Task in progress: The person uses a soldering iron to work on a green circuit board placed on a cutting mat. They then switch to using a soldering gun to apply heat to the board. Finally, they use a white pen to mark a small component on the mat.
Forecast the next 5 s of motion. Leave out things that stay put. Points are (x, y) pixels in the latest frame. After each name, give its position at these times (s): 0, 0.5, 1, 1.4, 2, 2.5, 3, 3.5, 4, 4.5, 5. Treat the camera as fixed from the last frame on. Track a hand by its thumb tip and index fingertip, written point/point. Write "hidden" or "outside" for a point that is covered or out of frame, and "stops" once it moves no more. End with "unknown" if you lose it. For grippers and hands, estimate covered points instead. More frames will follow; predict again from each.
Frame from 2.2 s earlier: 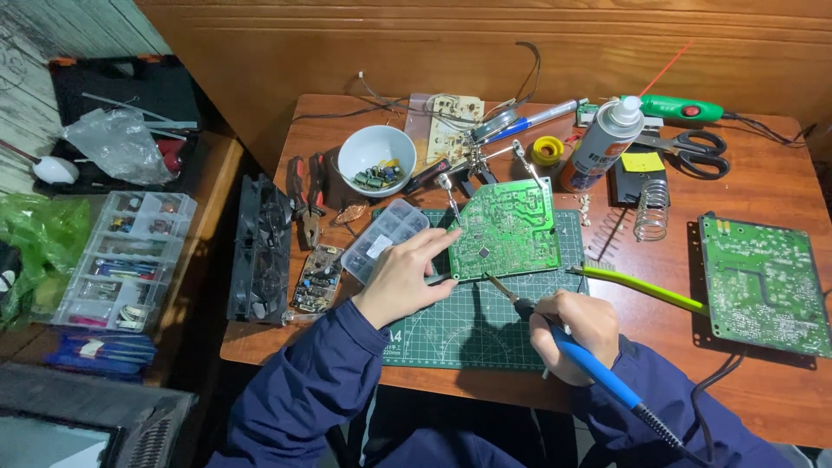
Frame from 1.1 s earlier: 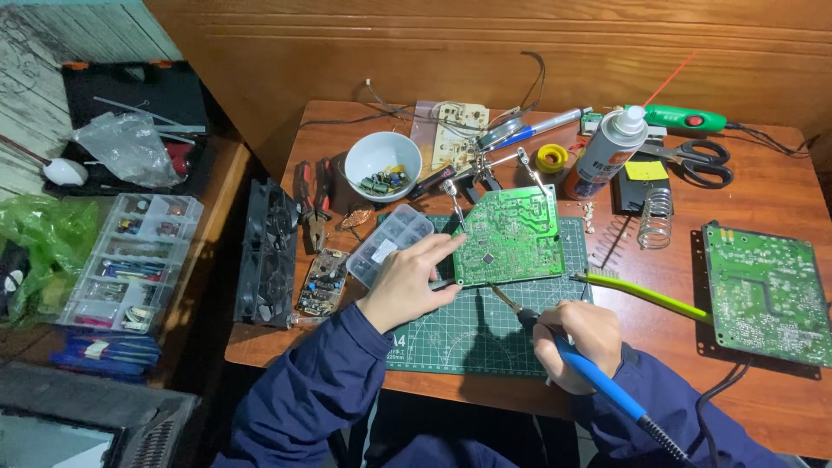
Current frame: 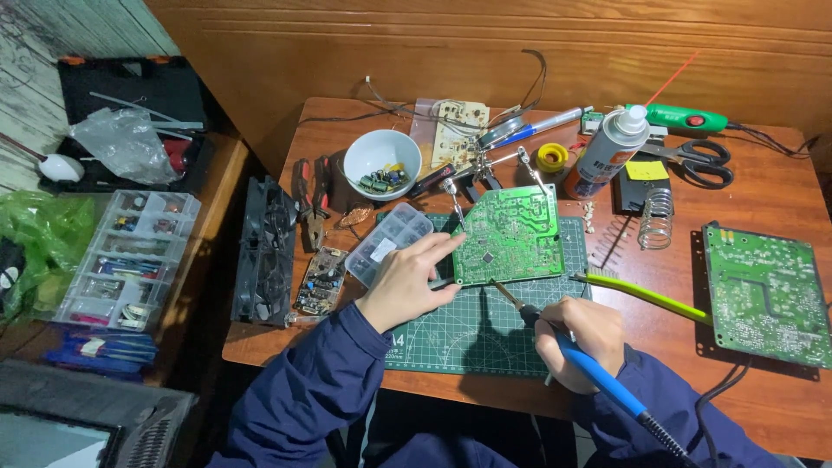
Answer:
blue soldering iron: (582, 361) (586, 361) (586, 360) (586, 361) (617, 353) (612, 349) (602, 346) (595, 349) (594, 351) stops
left hand: (457, 286)/(464, 234) (457, 286)/(464, 234) (457, 286)/(464, 234) (457, 286)/(464, 234) (454, 294)/(465, 235) (459, 287)/(464, 235) (459, 289)/(470, 233) (463, 292)/(476, 258) (466, 291)/(476, 269) stops
right hand: (546, 324)/(546, 329) (547, 321)/(550, 327) (547, 321)/(550, 326) (547, 322)/(550, 327) (572, 301)/(570, 313) (566, 307)/(564, 314) (559, 307)/(562, 311) (556, 310)/(557, 316) (555, 312)/(556, 316) (557, 304)/(554, 317) (561, 315)/(563, 321)

